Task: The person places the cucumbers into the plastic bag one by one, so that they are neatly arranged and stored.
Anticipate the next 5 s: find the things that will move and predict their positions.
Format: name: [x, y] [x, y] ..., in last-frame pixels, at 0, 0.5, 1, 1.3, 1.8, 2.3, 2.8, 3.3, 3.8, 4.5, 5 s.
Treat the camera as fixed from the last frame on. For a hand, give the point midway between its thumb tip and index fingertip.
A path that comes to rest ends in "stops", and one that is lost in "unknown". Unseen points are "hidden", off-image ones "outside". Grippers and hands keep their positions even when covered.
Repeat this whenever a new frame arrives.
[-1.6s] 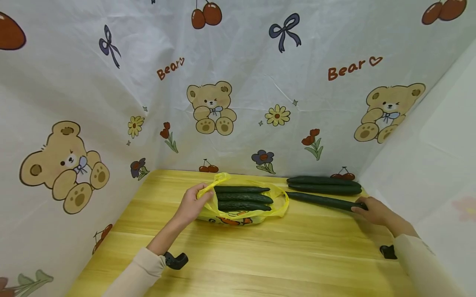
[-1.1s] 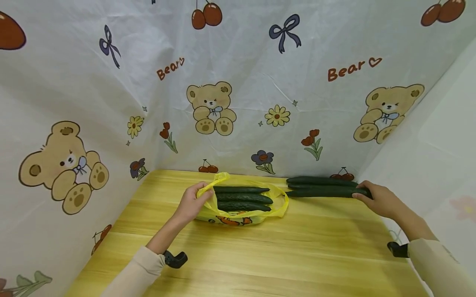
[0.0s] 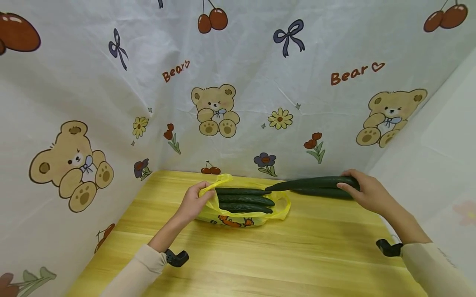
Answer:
long dark green cucumber: [314, 182] [289, 180] [262, 179] [250, 179] [240, 180] [235, 181] [238, 186] [242, 190] stops
right hand: [344, 181] [314, 178] [288, 176] [277, 175] [261, 176] [253, 177] [258, 185] [258, 182] [269, 182] [325, 189] [346, 195]

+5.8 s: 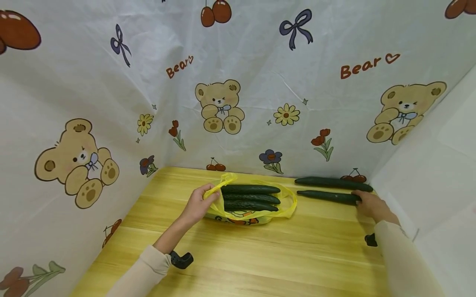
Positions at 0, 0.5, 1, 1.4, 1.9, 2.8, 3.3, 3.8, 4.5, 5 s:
dark green cucumber: [333, 196] [333, 199] [334, 195] [334, 191] [330, 185] [291, 184] [262, 183] [244, 185] [242, 190] [244, 189]
right hand: [360, 198] [362, 203] [364, 198] [360, 191] [357, 185] [314, 181] [284, 179] [263, 183] stops

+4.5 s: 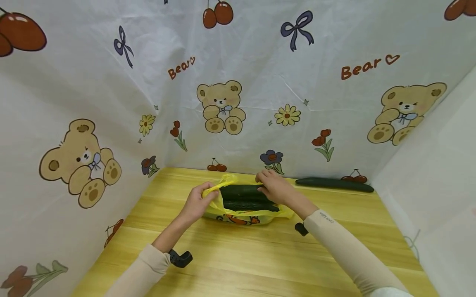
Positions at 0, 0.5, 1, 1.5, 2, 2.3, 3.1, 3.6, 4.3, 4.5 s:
dark green cucumber: [335, 183] [335, 183] [335, 183] [335, 183] [335, 183] [335, 184] [332, 192] [334, 191] [345, 190] [346, 193]
right hand: [260, 187] [263, 186] [283, 184] [327, 187] [348, 190] [349, 189] [358, 199] [359, 200] [372, 193] [372, 193]

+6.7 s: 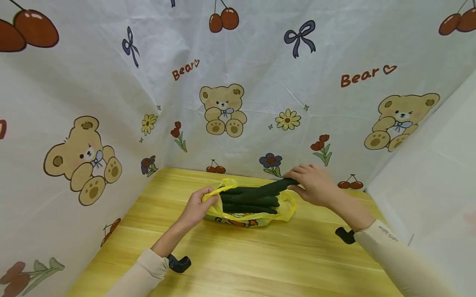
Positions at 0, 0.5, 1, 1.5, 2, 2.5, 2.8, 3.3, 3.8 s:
dark green cucumber: [267, 190] [243, 192] [238, 195] [239, 198] [248, 199] stops
left hand: [221, 198] [220, 198] [219, 197] [219, 196] [212, 198] [200, 206] [202, 210] [196, 211] unknown
right hand: [289, 184] [255, 187] [249, 194] [260, 204] [284, 210] [326, 217] [334, 217] [331, 216] unknown

